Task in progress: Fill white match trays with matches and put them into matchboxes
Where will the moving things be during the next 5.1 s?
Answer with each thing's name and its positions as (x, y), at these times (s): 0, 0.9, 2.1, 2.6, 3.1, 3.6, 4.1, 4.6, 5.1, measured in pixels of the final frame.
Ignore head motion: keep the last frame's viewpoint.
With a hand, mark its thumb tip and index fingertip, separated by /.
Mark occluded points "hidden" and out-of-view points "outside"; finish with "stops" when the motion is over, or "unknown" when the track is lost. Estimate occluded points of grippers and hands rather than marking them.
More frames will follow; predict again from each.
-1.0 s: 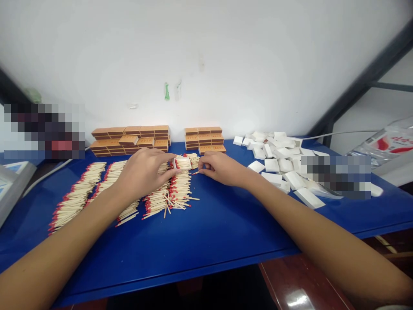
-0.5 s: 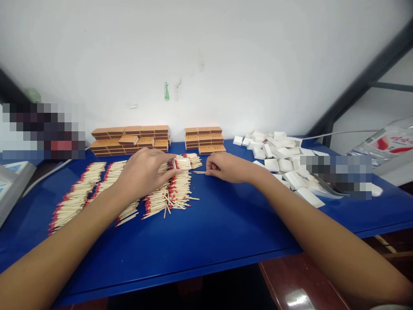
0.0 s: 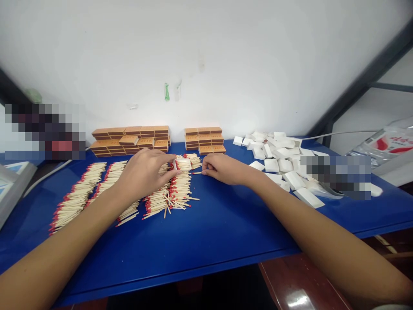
white match tray: (183, 164) (185, 165) (182, 160) (182, 162) (182, 162) (182, 163) (187, 167) (190, 170) (182, 161)
red-tipped match: (198, 173) (199, 152) hidden hidden hidden hidden hidden hidden hidden
left hand: (182, 171)/(175, 159) (183, 174)/(177, 162) (181, 167)/(174, 158) (180, 167)/(174, 158) (181, 168)/(174, 158) (182, 170)/(174, 158) (185, 175)/(179, 165) (189, 177)/(184, 166) (182, 167)/(175, 158)
right hand: (204, 172)/(207, 173) (202, 154)/(205, 156) (202, 169)/(204, 170) (206, 169)/(207, 171) (205, 171)/(207, 172) (205, 172)/(209, 173) (200, 163)/(204, 165) (196, 163)/(200, 164) (199, 171)/(201, 173)

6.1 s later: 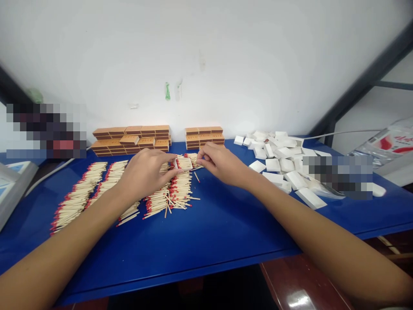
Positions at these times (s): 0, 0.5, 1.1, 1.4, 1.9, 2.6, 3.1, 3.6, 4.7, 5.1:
white match tray: (185, 163) (183, 161) (183, 162) (181, 162) (191, 169) (183, 159) (182, 159) (186, 164) (183, 160) (183, 160)
red-tipped match: (197, 177) (199, 178) (195, 175) (199, 167) (190, 164) hidden hidden hidden hidden hidden
red-tipped match: hidden hidden hidden hidden hidden (199, 168) (197, 170) (190, 161) hidden hidden
left hand: (182, 171)/(177, 159) (181, 168)/(175, 158) (183, 169)/(175, 158) (183, 170)/(174, 159) (190, 176)/(185, 166) (181, 165)/(174, 158) (181, 166)/(175, 158) (185, 172)/(179, 161) (181, 166)/(175, 158) (181, 166)/(174, 159)
right hand: (200, 160)/(201, 163) (203, 176)/(198, 178) (201, 172)/(201, 174) (205, 165)/(206, 168) (196, 164)/(197, 166) (204, 168)/(206, 170) (202, 168)/(204, 170) (197, 161)/(198, 163) (205, 167)/(205, 167) (204, 168)/(207, 170)

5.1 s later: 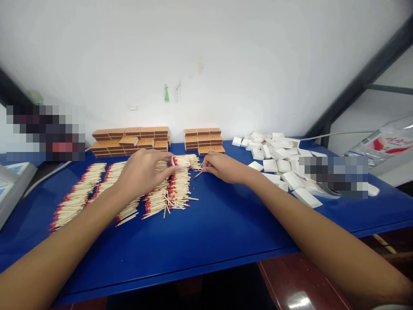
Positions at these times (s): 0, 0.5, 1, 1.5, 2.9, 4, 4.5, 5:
white match tray: (181, 161) (181, 161) (181, 162) (188, 167) (183, 162) (183, 163) (182, 163) (185, 166)
red-tipped match: (198, 175) (200, 178) (199, 177) (191, 163) hidden hidden hidden hidden
red-tipped match: hidden hidden hidden hidden (197, 173) (204, 173) (202, 174) (196, 161)
left hand: (180, 167)/(173, 160) (180, 166)/(173, 159) (180, 167)/(173, 159) (186, 175)/(180, 164) (183, 169)/(175, 160) (182, 169)/(175, 160) (183, 172)/(175, 160) (184, 173)/(177, 163)
right hand: (203, 169)/(205, 171) (206, 176)/(207, 178) (204, 175)/(205, 176) (196, 164)/(197, 166) (204, 172)/(205, 173) (211, 169)/(211, 171) (209, 173)/(209, 173) (200, 162)/(202, 164)

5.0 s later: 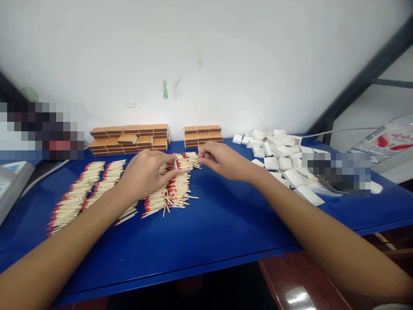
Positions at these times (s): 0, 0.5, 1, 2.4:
red-tipped match: hidden hidden (195, 168) (191, 158)
left hand: (183, 172)/(177, 161) (184, 170)/(178, 160) (179, 164)/(173, 159) (184, 171)/(179, 160)

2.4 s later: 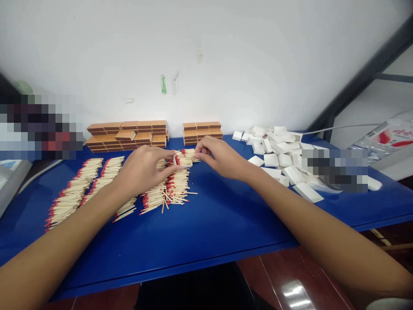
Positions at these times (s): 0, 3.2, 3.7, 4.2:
white match tray: (184, 160) (185, 157) (182, 154) (179, 153)
left hand: (183, 169)/(178, 158) (182, 163)/(177, 157) (179, 162)/(176, 153) (177, 160)/(175, 153)

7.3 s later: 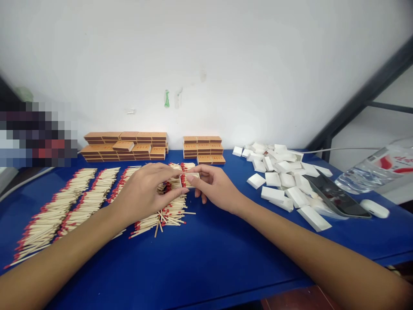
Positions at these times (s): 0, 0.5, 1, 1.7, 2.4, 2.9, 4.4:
white match tray: (190, 180) (189, 180) (189, 185) (183, 176) (186, 176) stops
orange matchbox sleeve: (158, 152) (158, 152) (139, 148) (200, 155) (209, 176) (206, 173) (207, 179)
left hand: (186, 189)/(186, 175) (185, 188)/(182, 176) (186, 192)/(185, 181) (180, 184)/(177, 173) stops
right hand: (186, 176)/(184, 177) (210, 155)/(208, 158) (144, 155)/(145, 146) (211, 152)/(216, 154) (214, 187)/(214, 177) (207, 185)/(208, 172) (206, 192)/(212, 182)

